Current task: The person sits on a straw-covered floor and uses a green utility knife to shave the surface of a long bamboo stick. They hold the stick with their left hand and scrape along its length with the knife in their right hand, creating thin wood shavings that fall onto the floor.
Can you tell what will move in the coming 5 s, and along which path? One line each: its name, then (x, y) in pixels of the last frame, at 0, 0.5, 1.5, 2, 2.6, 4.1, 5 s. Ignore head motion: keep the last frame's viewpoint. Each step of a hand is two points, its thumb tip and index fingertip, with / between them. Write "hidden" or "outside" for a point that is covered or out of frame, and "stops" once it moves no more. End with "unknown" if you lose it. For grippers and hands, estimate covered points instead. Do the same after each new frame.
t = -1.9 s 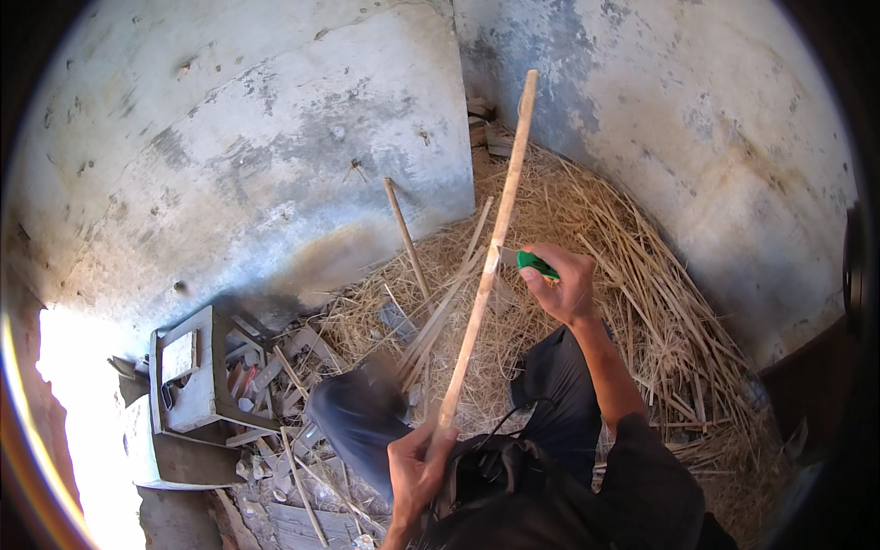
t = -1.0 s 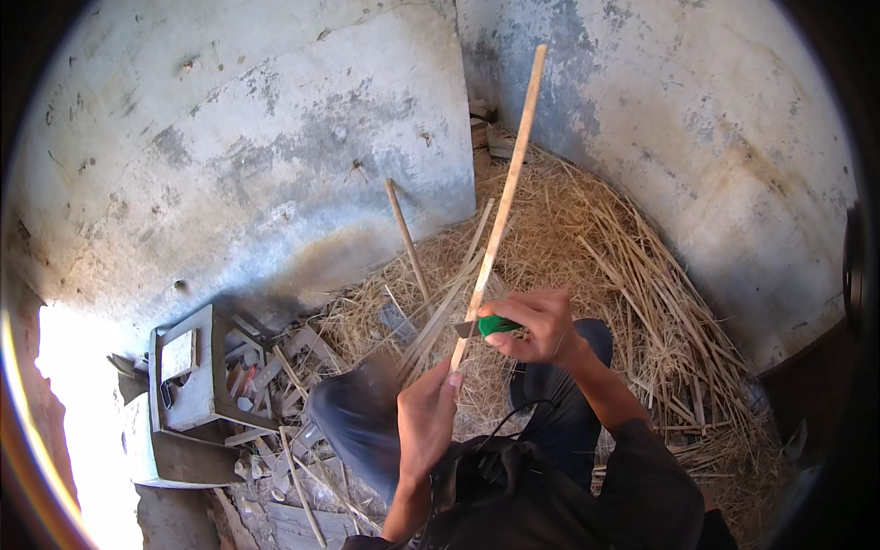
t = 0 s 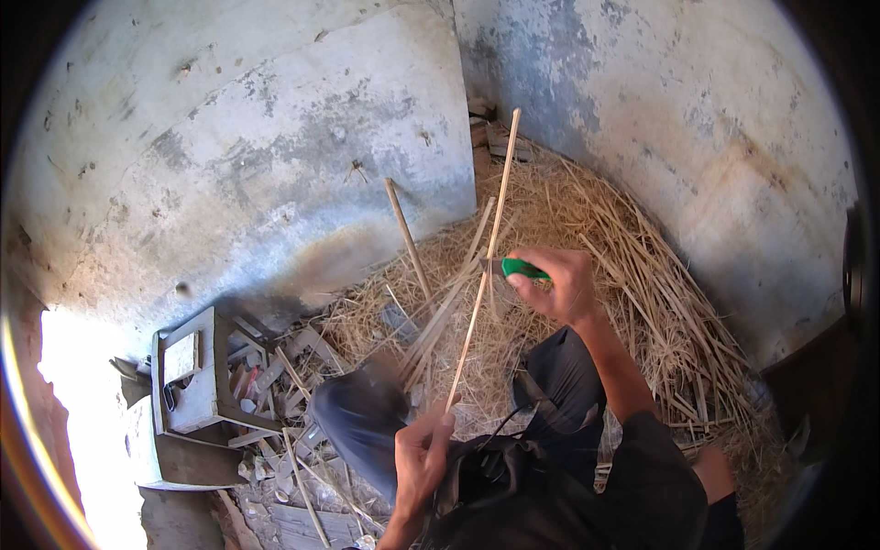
green utility knife: (516, 267) (543, 175) (472, 341) (474, 332) (487, 288) (469, 353) (516, 286)
thin bamboo strip: (483, 282) (485, 323) (467, 251) (463, 255) (456, 289) (466, 255) (472, 287)
left hand: (448, 415)/(452, 397) (442, 442)/(447, 431) (436, 389)/(445, 369) (431, 391)/(455, 383) (427, 413)/(448, 405) (440, 388)/(433, 376) (441, 420)/(449, 409)
right hand: (507, 279)/(511, 258) (537, 174)/(540, 183) (465, 354)/(467, 331) (470, 344)/(473, 321) (480, 296)/(483, 277) (461, 364)/(464, 342) (505, 296)/(506, 280)

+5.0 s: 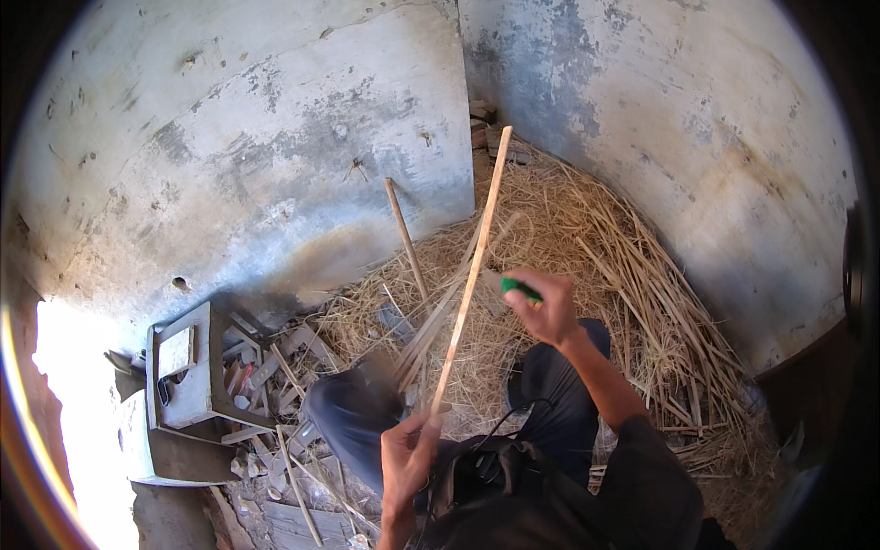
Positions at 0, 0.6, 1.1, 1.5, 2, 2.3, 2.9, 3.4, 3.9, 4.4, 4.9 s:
green utility knife: (514, 286) (466, 359) (492, 311) (518, 214) (506, 201) (509, 198) (460, 336) (460, 338) (462, 325) (500, 220) (497, 223)
thin bamboo strip: (470, 286) (466, 254) (464, 275) (469, 300) (452, 318) (445, 321) (451, 296) (450, 292) (445, 299) (448, 334) (442, 335)
left hand: (438, 418)/(446, 408) (436, 397)/(439, 378) (437, 416)/(442, 401) (437, 433)/(444, 424) (426, 429)/(433, 427) (433, 405)/(436, 417) (431, 385)/(434, 393) (430, 389)/(433, 407) (426, 398)/(429, 412) (425, 426)/(429, 441) (408, 419)/(411, 446)
right hand: (503, 295)/(504, 280) (459, 371)/(464, 347) (482, 322)/(488, 301) (510, 220)/(512, 219) (501, 204)/(501, 210) (508, 203)/(495, 206) (455, 348)/(457, 325) (456, 350)/(459, 326) (459, 338)/(464, 314) (495, 226)/(501, 220) (497, 216)/(485, 243)

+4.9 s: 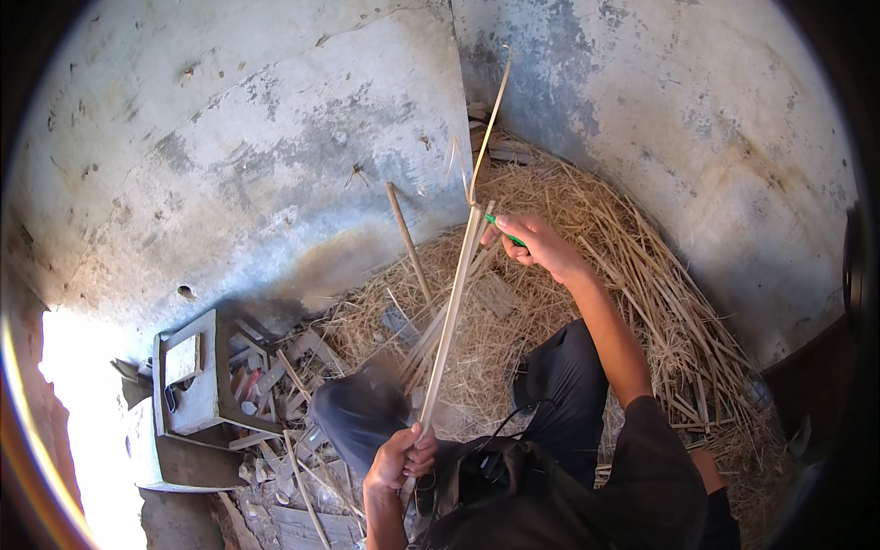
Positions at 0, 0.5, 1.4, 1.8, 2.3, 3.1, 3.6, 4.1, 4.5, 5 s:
green utility knife: (498, 224) (489, 258) (462, 353) (469, 337) (517, 255) (464, 348) (498, 277) (510, 234) (509, 248) (562, 220)
thin bamboo strip: (445, 337) (447, 317) (452, 294) (451, 299) (467, 317) (452, 300) (461, 318) (461, 341) (449, 353) (423, 350)
left hand: (413, 421)/(416, 448) (425, 399)/(442, 414) (441, 385)/(437, 372) (439, 388)/(441, 371) (444, 419)/(446, 405) (441, 392)/(444, 380) (443, 422)/(450, 412) (445, 447)/(446, 439) (460, 389)/(445, 367) (428, 366)/(418, 352)
right hand: (498, 218)/(487, 244) (473, 266)/(459, 272) (457, 365)/(459, 344) (463, 348)/(469, 329) (509, 265)/(510, 258) (462, 358)/(464, 339) (492, 286)/(493, 275) (506, 240)/(507, 244) (504, 238)/(487, 254) (537, 225)/(530, 216)

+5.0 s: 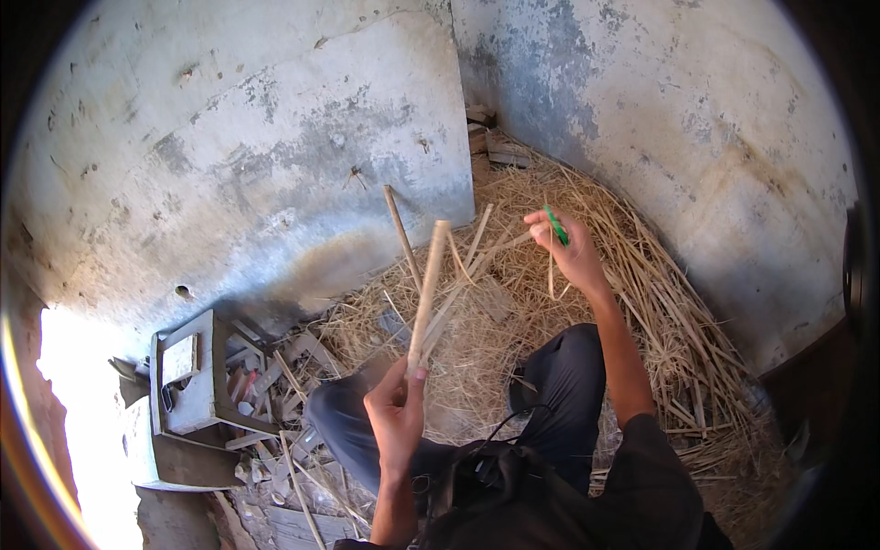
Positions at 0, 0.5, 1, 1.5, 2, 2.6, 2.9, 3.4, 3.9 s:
green utility knife: (555, 225) (497, 255) (495, 288) (528, 225) (500, 337) (590, 333) (511, 350) (478, 331) (464, 351)
thin bamboo strip: (415, 355) (435, 363) (360, 381) (304, 391) (323, 323) (496, 157) (478, 159) hidden hidden
left hand: (421, 371)/(411, 357) (442, 370)/(429, 358) (367, 385)/(364, 373) (311, 398)/(301, 378) (425, 339)/(428, 325) (471, 299)/(457, 263) (487, 302)/(473, 282) (481, 352)/(473, 351) (465, 356)/(461, 355)
right hand: (531, 230)/(524, 221) (475, 263)/(464, 241) (496, 292)/(478, 283) (520, 234)/(535, 237) (490, 349)/(492, 337) (564, 328)/(561, 325) (486, 350)/(486, 334) (466, 352)/(467, 333) (453, 373)/(451, 354)

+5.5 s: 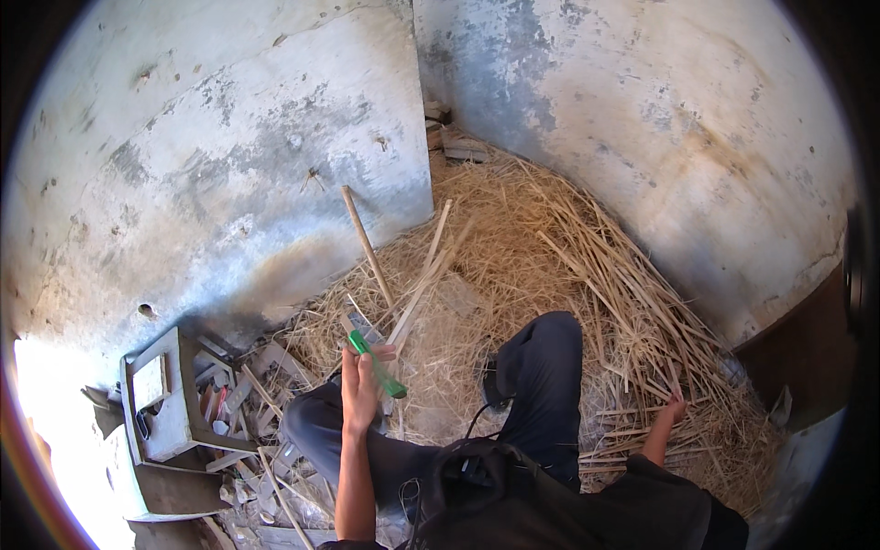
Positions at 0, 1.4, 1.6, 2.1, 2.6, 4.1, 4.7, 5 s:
green utility knife: (366, 352) (380, 351) (382, 351) (383, 350) (386, 349) (420, 230) (388, 254) (371, 263)
left hand: (365, 355)/(372, 351) (379, 355)/(384, 349) (381, 355)/(386, 350) (379, 355)/(384, 350) (384, 354)/(387, 350) (487, 447)/(485, 451) stops
right hand: (687, 397)/(679, 393) (648, 435)/(646, 446) (647, 436)/(644, 447) (642, 433)/(639, 443) (624, 324)/(619, 320) (416, 245)/(408, 243) (378, 264)/(387, 263) (363, 270)/(370, 269)

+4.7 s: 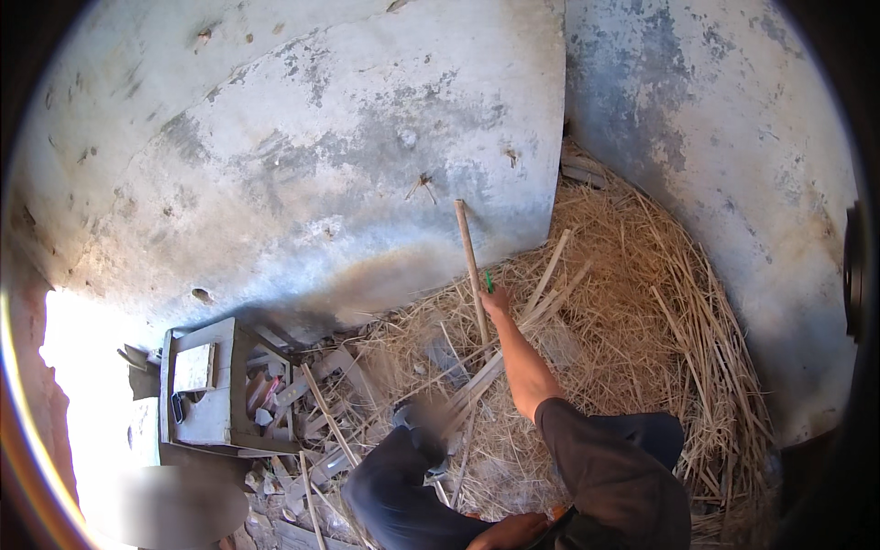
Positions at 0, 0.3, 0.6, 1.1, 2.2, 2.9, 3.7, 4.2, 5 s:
green utility knife: (490, 280) (470, 289) (494, 286) (558, 152) (649, 287) (619, 274) (564, 430) (560, 434) (553, 433)
wide split bamboo piece: (473, 271) (459, 279) (484, 277) (557, 160) (714, 452) (707, 435) (747, 504) (737, 492) (683, 528)
left hand: (541, 525)/(542, 524) (545, 523)/(543, 523) (549, 521)/(546, 520) (508, 455)/(490, 435) (509, 478)/(524, 484) (540, 458)/(546, 449) (523, 463)/(515, 465) (524, 469)/(524, 463) (510, 486)/(509, 489)
right hand: (476, 291)/(487, 289) (459, 297)/(467, 294) (481, 292)/(483, 296) (514, 175)/(525, 184) (601, 332)/(594, 304) (580, 314)/(570, 295) (561, 443)/(563, 415) (557, 448)/(564, 418) (550, 445)/(558, 420)

